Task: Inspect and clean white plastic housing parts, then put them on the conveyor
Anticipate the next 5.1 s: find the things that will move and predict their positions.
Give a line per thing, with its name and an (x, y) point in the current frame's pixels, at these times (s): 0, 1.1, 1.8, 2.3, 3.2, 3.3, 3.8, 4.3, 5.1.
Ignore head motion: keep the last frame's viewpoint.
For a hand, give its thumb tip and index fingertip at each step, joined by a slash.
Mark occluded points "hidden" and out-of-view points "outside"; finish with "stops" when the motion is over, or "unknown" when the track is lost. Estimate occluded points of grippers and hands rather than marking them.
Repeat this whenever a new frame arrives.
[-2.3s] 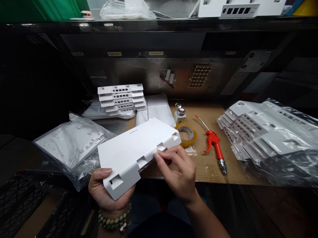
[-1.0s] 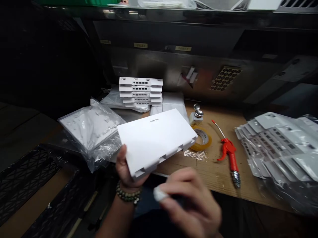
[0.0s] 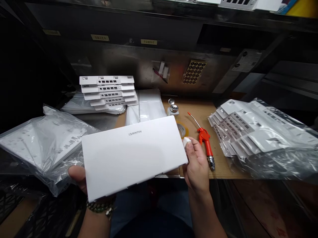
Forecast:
white plastic housing: (134, 156) (150, 151) (154, 147) (147, 146) (125, 150) (126, 149) (124, 154) (134, 170) (142, 172)
small white wiping pad: (186, 141) (195, 138) (203, 150) (124, 183) (173, 151) (174, 151) (180, 146) (180, 132) (139, 142)
left hand: (70, 169)/(97, 150) (132, 167)/(129, 155) (118, 140)/(135, 133) (121, 138)/(123, 126) (86, 147)/(102, 138) (85, 147)/(102, 137) (87, 149)/(103, 137) (98, 161)/(105, 146) (139, 158)/(128, 139)
right hand: (189, 142)/(184, 139) (199, 136)/(191, 138) (207, 149)/(199, 144) (132, 191)/(122, 185) (180, 152)/(176, 150) (179, 154)/(174, 151) (184, 148)/(180, 144) (186, 134)/(182, 131) (152, 146)/(143, 140)

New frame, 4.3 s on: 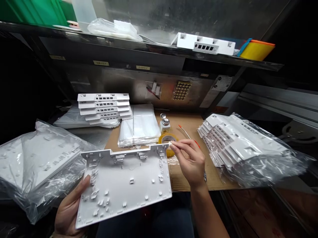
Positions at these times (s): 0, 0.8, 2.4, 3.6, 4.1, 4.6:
white plastic housing: (126, 185) (134, 185) outside (64, 235) (86, 226) (118, 212)
small white wiping pad: (170, 143) (132, 154) hidden (167, 145) stops
red air blow gun: (197, 145) (197, 145) (185, 194) outside (144, 229) (152, 217)
left hand: (89, 177)/(97, 160) (131, 171)/(122, 152) outside outside/(69, 232) unknown
right hand: (175, 145)/(171, 142) (143, 157)/(135, 152) (186, 210)/(170, 208) outside outside/(146, 233) (170, 211)/(149, 195)

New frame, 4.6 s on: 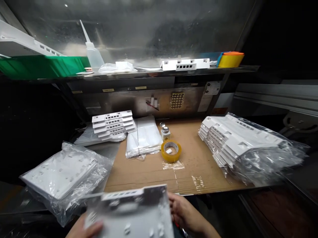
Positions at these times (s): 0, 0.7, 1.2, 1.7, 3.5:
white plastic housing: (130, 214) (193, 155) (178, 166) (147, 161) (120, 150)
red air blow gun: (162, 221) (170, 205) (170, 205) (170, 205) hidden
clear plastic bag: (144, 136) (144, 136) (145, 136) hidden (152, 159)
left hand: (110, 196)/(112, 191) (145, 144)/(145, 142) (143, 137)/(140, 136) unknown
right hand: (172, 206)/(155, 197) (217, 161)/(209, 156) (201, 160)/(193, 158) (169, 149)/(164, 150) (129, 163)/(139, 150)

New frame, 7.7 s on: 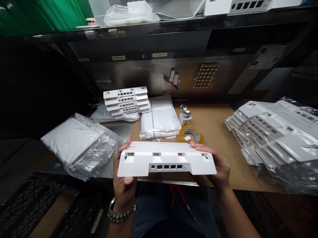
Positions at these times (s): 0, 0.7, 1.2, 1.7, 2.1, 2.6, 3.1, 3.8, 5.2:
white plastic housing: (166, 159) (146, 162) (146, 153) (146, 152) (147, 153) (159, 155) (160, 158) (162, 157) (159, 160)
small white wiping pad: (188, 138) (188, 138) (179, 142) (165, 150) (166, 159) (186, 150) (201, 143) (207, 143) (184, 151)
left hand: (127, 175)/(127, 145) (121, 164)/(125, 153) (120, 156)/(124, 144) (126, 159)/(123, 144) (128, 158)/(125, 144) (102, 160)/(136, 140) (127, 151)/(136, 148) (144, 167)/(144, 160) (150, 178)/(155, 174)
right hand: (198, 159)/(198, 150) (191, 135)/(185, 133) (188, 137)/(187, 139) (165, 154)/(164, 149) (167, 163)/(166, 157) (198, 142)/(193, 140) (201, 146)/(197, 144) (211, 142)/(202, 141) (185, 155)/(183, 154)

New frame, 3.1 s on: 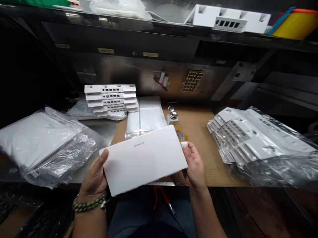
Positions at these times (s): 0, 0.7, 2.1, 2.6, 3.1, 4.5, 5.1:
white plastic housing: (144, 159) (146, 158) (142, 161) (144, 161) hidden (155, 157) (130, 159)
small white wiping pad: (184, 144) (190, 144) (168, 151) (195, 139) (209, 143) (217, 162) (184, 122)
left hand: (107, 151)/(119, 148) (126, 169)/(126, 161) (131, 181)/(137, 176) (128, 180)/(133, 175) unknown
right hand: (184, 146)/(182, 145) (193, 143)/(186, 142) (169, 155)/(166, 154) (195, 141)/(196, 140) (209, 142)/(208, 139) (222, 159)/(215, 156) (183, 122)/(183, 119)

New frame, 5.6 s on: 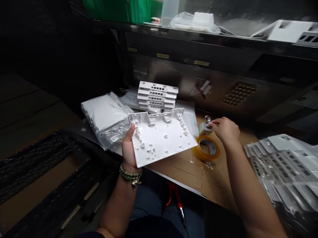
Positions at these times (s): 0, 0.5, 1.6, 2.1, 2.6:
white plastic housing: (163, 138) (165, 139) (167, 140) (161, 144) (164, 150)
small white wiping pad: (210, 124) (210, 133) (198, 163) (208, 158) (225, 151)
left hand: (134, 124)/(150, 120) (140, 125)/(154, 120) (137, 126)/(155, 120) (133, 128)/(148, 120) (139, 144)/(136, 136)
right hand: (212, 124)/(211, 124) (208, 133)/(208, 131) (200, 167)/(201, 165) (211, 161)/(208, 158) (225, 151)/(220, 150)

